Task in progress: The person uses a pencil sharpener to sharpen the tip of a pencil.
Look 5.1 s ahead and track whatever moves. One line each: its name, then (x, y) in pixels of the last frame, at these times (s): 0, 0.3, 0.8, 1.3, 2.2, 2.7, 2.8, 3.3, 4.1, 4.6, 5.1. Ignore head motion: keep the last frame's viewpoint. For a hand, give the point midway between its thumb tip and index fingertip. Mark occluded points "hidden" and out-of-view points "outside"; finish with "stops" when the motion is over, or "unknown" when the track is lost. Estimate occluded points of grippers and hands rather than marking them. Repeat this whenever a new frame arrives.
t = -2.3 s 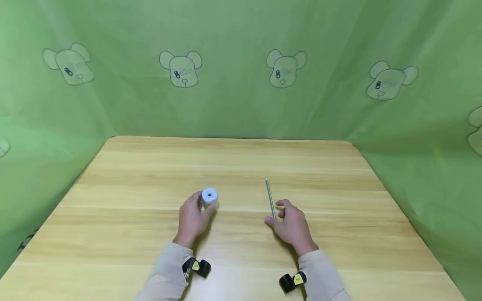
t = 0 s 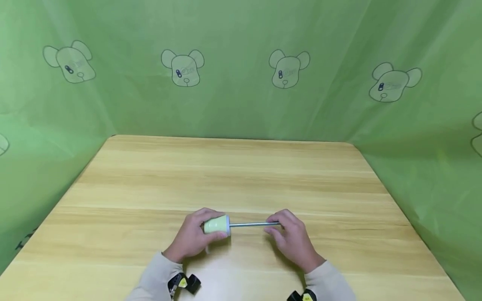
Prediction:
right hand: (278, 224) (274, 224) (274, 231) (270, 223) (271, 221) (268, 225) (265, 227) (268, 220) (270, 226) (267, 219) (267, 219)

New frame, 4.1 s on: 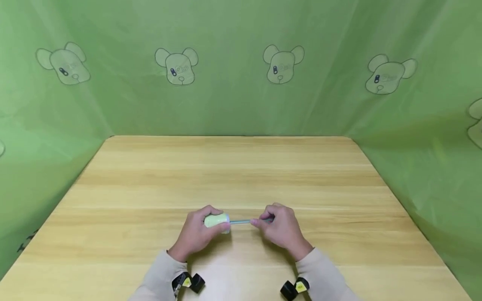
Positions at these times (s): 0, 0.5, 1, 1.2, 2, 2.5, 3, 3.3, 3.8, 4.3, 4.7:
pale green pencil sharpener with blue lid: (217, 221) (213, 218) (212, 218) (211, 219) (212, 214) (211, 214) (210, 212) (209, 213) (216, 216) (211, 212) (214, 220)
teal pencil: (250, 222) (246, 215) (246, 216) (246, 217) (246, 209) (245, 216) (245, 210) (244, 214) (249, 214) (244, 212) (247, 224)
left hand: (239, 220) (234, 214) (232, 214) (233, 215) (232, 210) (233, 213) (232, 209) (231, 208) (235, 213) (229, 204) (233, 215)
right hand: (267, 222) (265, 214) (264, 215) (263, 215) (264, 208) (263, 217) (262, 210) (263, 213) (265, 214) (263, 212) (264, 226)

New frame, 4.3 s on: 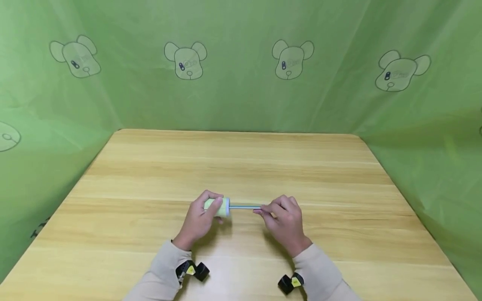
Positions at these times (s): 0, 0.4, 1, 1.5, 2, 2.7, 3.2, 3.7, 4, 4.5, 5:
teal pencil: (251, 207) (253, 219) (248, 204) (249, 209) (253, 206) (251, 211) (253, 210) (249, 204) (250, 210) (253, 214) (251, 209)
left hand: (235, 199) (239, 210) (233, 198) (235, 203) (237, 201) (238, 206) (239, 204) (235, 199) (235, 200) (241, 209) (238, 204)
right hand: (270, 208) (270, 221) (273, 204) (272, 212) (274, 204) (272, 214) (271, 208) (271, 205) (274, 210) (275, 216) (267, 208)

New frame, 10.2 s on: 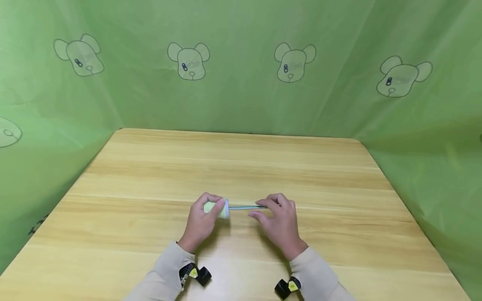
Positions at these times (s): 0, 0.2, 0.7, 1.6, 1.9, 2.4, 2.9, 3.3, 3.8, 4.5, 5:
teal pencil: (249, 207) (248, 210) (251, 215) (248, 212) (250, 216) (246, 207) (248, 219) (247, 207) (244, 210) (246, 210) (241, 212)
right hand: (264, 208) (265, 209) (265, 215) (261, 211) (263, 214) (263, 209) (265, 220) (264, 208) stops

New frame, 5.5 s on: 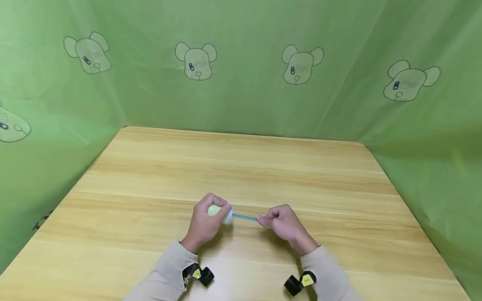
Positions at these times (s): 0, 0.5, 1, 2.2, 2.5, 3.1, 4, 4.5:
left hand: (239, 205) (232, 198) (240, 206) (241, 208) (239, 202) (236, 202) (236, 202) (246, 209)
right hand: (272, 220) (267, 211) (271, 224) (276, 223) (269, 212) (266, 215) (266, 212) (270, 220)

